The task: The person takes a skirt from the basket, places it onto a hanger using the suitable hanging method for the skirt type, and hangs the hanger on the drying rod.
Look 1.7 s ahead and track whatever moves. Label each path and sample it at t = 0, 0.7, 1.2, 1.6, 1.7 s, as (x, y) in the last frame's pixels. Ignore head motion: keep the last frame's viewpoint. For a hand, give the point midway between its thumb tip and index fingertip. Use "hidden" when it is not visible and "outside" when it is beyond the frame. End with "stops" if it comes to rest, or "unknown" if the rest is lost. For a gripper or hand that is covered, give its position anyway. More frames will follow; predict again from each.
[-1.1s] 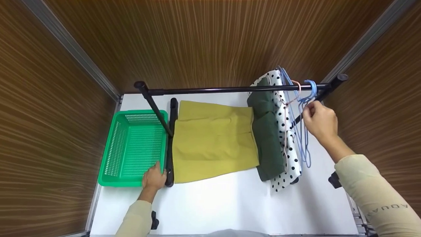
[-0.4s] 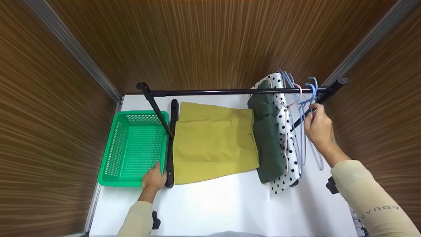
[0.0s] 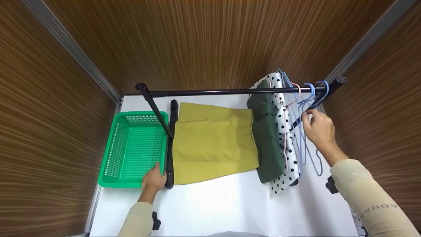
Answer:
right hand: (310, 111) (316, 111) (314, 115) (310, 120) (310, 120)

